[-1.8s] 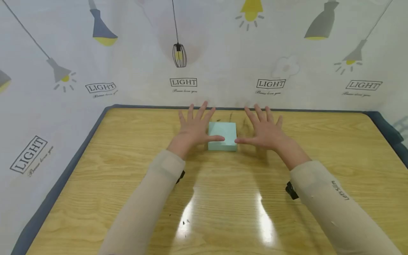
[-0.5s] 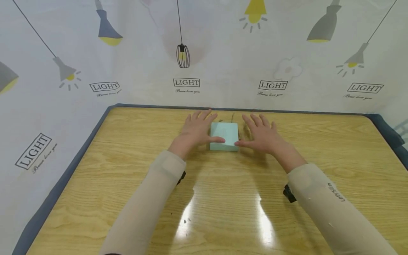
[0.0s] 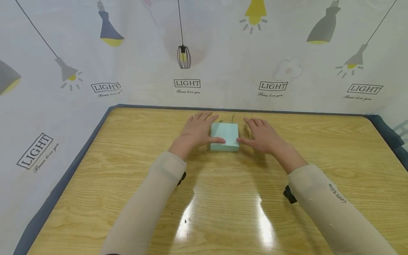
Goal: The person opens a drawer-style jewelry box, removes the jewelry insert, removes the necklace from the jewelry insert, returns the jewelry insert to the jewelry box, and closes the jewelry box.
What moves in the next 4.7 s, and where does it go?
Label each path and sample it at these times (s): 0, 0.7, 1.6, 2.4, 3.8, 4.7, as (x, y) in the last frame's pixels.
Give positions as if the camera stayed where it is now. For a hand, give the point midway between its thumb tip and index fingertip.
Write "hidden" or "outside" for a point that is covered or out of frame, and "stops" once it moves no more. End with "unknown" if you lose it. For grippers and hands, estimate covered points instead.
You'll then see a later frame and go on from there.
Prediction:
left hand: (221, 128) (223, 128) (224, 131) (225, 134) (227, 137) (227, 137)
right hand: (240, 128) (242, 128) (240, 131) (239, 135) stops

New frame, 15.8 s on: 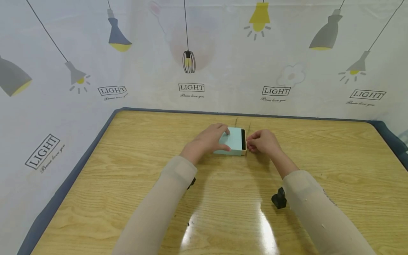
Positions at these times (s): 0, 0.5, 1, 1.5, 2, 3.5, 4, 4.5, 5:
peach jewelry box drawer: (244, 142) (244, 142) (245, 142) (246, 142) (248, 142) (251, 143) stops
black foam jewelry insert: (244, 139) (244, 139) (244, 139) (246, 140) (247, 140) (250, 140) (251, 140) stops
right hand: (247, 141) (247, 141) (248, 141) (251, 141) (253, 141) (260, 142) (261, 142) (263, 142) (265, 142)

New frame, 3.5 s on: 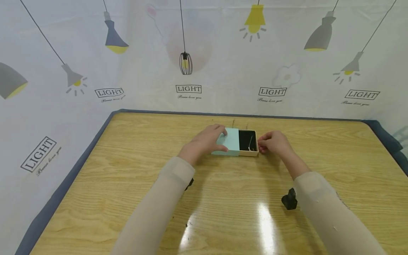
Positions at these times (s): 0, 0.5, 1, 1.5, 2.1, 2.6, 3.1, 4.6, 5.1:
right hand: (257, 142) (259, 143) (260, 143) (262, 143) (264, 143) (265, 143) (264, 142) (261, 141) (261, 140)

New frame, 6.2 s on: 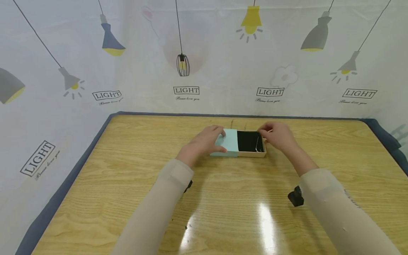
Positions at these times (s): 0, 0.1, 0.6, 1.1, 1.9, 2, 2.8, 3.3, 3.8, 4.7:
right hand: (256, 131) (255, 132) (249, 135) (247, 139) stops

